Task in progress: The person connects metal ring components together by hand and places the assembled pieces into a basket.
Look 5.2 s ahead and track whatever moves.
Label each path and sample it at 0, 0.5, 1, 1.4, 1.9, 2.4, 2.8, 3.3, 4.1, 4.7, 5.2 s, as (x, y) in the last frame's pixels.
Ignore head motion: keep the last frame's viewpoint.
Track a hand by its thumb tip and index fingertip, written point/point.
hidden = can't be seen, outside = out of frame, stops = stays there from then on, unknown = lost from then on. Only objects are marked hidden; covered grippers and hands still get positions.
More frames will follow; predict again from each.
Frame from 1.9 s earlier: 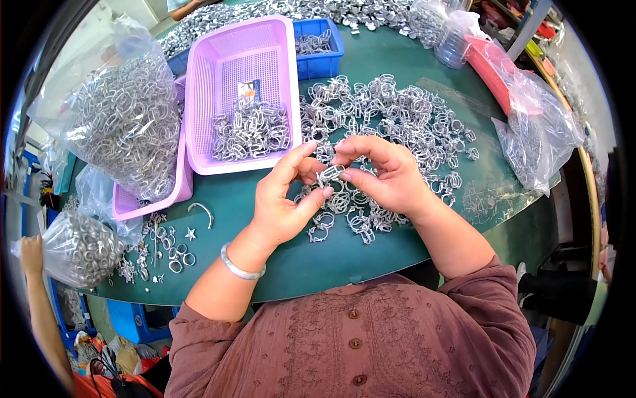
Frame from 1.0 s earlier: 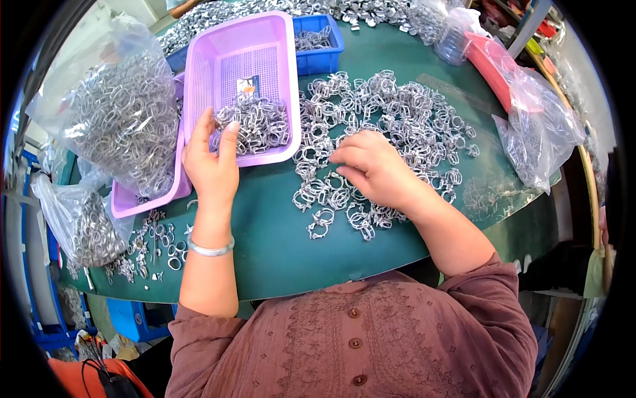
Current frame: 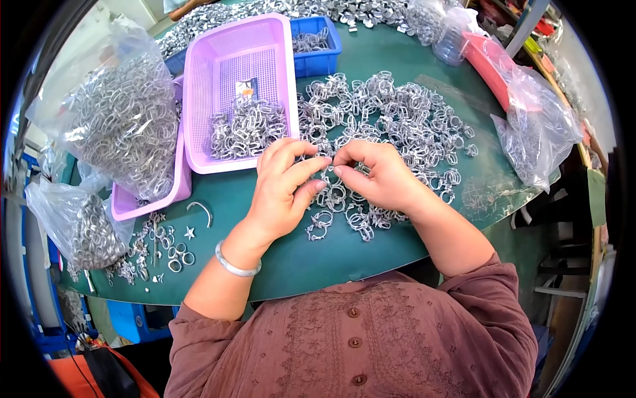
left hand: (318, 183)/(325, 159) (316, 178)/(317, 157) (316, 178)/(316, 156) (318, 179)/(315, 157) (318, 179)/(315, 159) (317, 181)/(312, 169) (319, 186)/(313, 170) (319, 186)/(315, 164) stops
right hand: (341, 171)/(342, 167) (343, 163)/(331, 161) (345, 167)/(332, 161) (343, 167)/(330, 162) (343, 166)/(332, 161) (342, 166)/(332, 159) (340, 171)/(332, 159) (342, 178)/(335, 151) (345, 174)/(335, 135) (342, 167)/(336, 156) (342, 168)/(340, 160)

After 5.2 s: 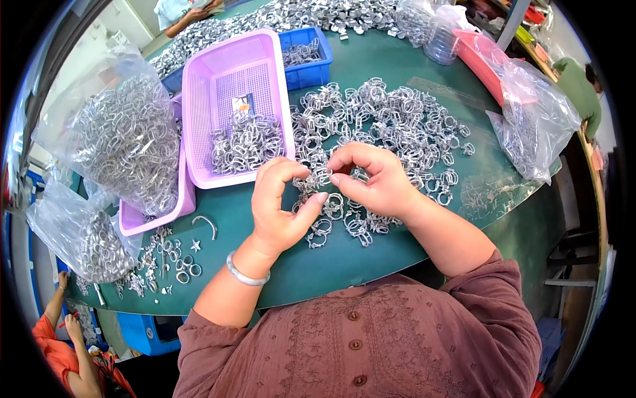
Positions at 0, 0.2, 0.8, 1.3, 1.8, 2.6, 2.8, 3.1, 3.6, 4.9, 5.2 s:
silver ring with star ornament: hidden hidden hidden hidden hidden (325, 165) (323, 167) (321, 174) (314, 169) (320, 179) (321, 177)
silver ring with star ornament: hidden hidden hidden hidden hidden (339, 162) (335, 163) (334, 173) (333, 180) hidden hidden
left hand: (315, 191)/(307, 171) (316, 190)/(310, 166) (318, 191)/(315, 178) (305, 181)/(300, 167) (299, 178)/(298, 168) (317, 186)/(306, 154) (327, 193)/(313, 158) (321, 189)/(310, 166) (313, 185)/(304, 158) (313, 188)/(299, 148) (314, 186)/(297, 148)
right hand: (335, 177)/(333, 170) (335, 182)/(333, 173) (334, 186)/(332, 177) (329, 115)/(326, 111) (328, 110)/(327, 100) (352, 159)/(348, 151) (344, 169)/(339, 161) (341, 182)/(336, 170) (340, 190)/(340, 177) (332, 183)/(330, 171) (332, 183)/(330, 171)

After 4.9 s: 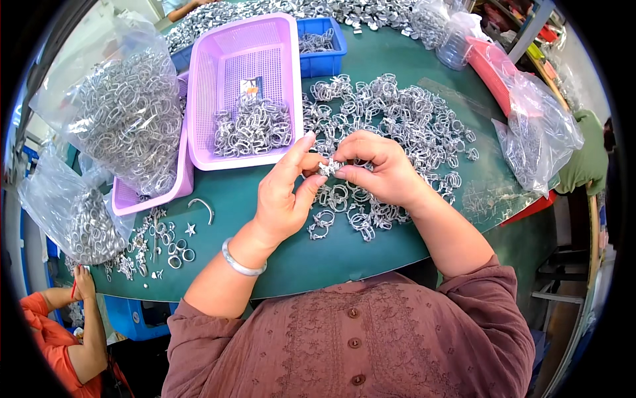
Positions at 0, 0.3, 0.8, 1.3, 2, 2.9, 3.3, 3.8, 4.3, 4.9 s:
silver ring with star ornament: (329, 168) (329, 166) (329, 166) (328, 165) (328, 167) (328, 168) (322, 165) (319, 164) (319, 164) (330, 184)
silver ring with star ornament: hidden hidden hidden hidden hidden hidden (357, 161) (347, 153) (343, 155) (338, 157)
left hand: (320, 177)/(311, 134) (321, 175)/(308, 135) (320, 176)/(306, 136) (320, 176)/(304, 134) (319, 175)/(305, 133) (319, 176)/(306, 135) (320, 178)/(321, 154) (316, 175)/(315, 152) (316, 175)/(317, 153) (321, 188)/(332, 171)
right hand: (340, 174)/(339, 161) (340, 174)/(339, 161) (339, 176)/(339, 165) (338, 180)/(341, 169) (339, 178)/(342, 167) (340, 175)/(341, 163) (345, 172)/(338, 153) (347, 162)/(336, 135) (347, 164)/(333, 142) (345, 170)/(335, 144)

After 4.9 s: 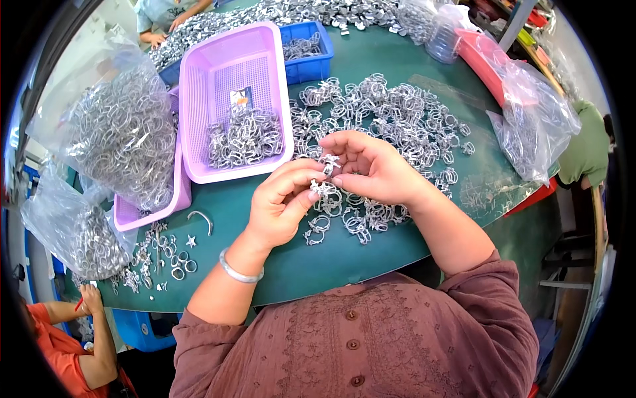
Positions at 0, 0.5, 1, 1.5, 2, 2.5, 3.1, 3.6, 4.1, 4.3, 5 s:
silver ring with star ornament: (322, 190) (319, 191) (325, 196) (314, 177) (308, 172) stops
left hand: (314, 195)/(323, 177) (313, 194)/(319, 178) (319, 201)/(327, 185) (311, 188)/(314, 169) (304, 180)/(307, 162) stops

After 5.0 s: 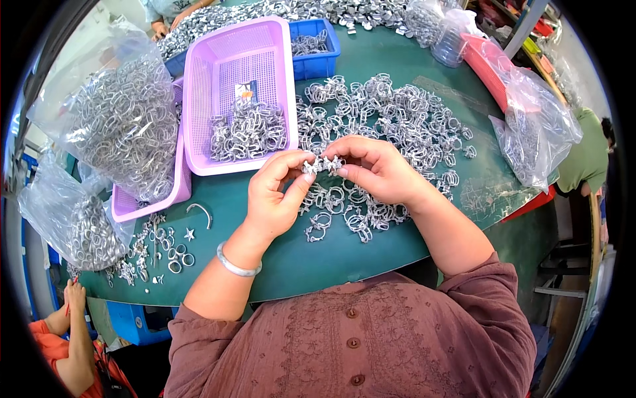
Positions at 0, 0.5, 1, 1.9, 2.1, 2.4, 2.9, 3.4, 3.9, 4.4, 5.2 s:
silver ring with star ornament: (312, 166) (299, 161) (309, 164) (322, 163) (318, 167) (322, 165) (321, 166) (320, 167) (315, 163) (313, 160) (312, 38)
silver ring with star ornament: (332, 165) (340, 150) (356, 161) (361, 165) (358, 172) (362, 166) (359, 151) (352, 152) (343, 152) (344, 151) (355, 125)
left hand: (309, 178)/(311, 157) (295, 161)/(297, 140) (304, 165)/(306, 154) (301, 165)/(310, 152) (312, 172)/(303, 143) (312, 177)/(300, 138) (312, 178)/(297, 137) (311, 179)/(295, 136) (307, 174)/(293, 136) (306, 172)/(292, 134) (317, 45)/(313, 28)
right hand: (339, 171)/(327, 156) (349, 153)/(332, 133) (336, 173)/(333, 165) (335, 172)/(333, 164) (335, 174)/(331, 160) (337, 174)/(334, 151) (347, 169)/(337, 139) (348, 166)/(336, 140) (348, 167)/(329, 138) (347, 165)/(332, 138) (355, 141)/(352, 112)

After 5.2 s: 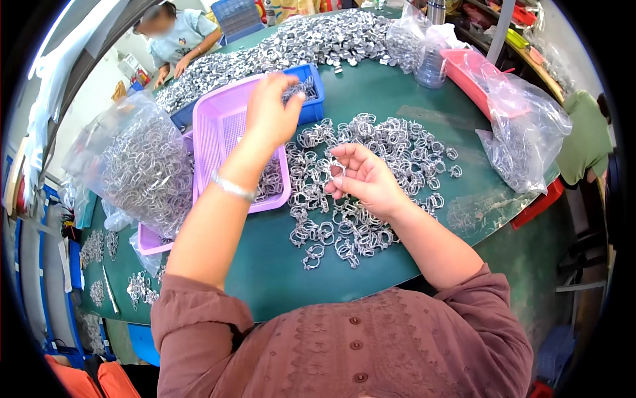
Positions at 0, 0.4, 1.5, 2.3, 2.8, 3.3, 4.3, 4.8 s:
silver ring with star ornament: (336, 168) (328, 181) (323, 194) (318, 193) stops
left hand: (297, 99)/(292, 83) (317, 186)/(323, 170) (316, 209)/(303, 172) (309, 206)/(294, 173) (310, 207)/(293, 173) (310, 206)/(294, 171) (301, 194)/(314, 192) (299, 195)/(311, 196)
right hand: (336, 183)/(333, 157) (332, 191)/(327, 160) (329, 206)/(325, 164) (330, 207)/(328, 159) (330, 206)/(327, 162) (330, 205)/(326, 164) (332, 197)/(325, 180) (333, 193)/(322, 182)

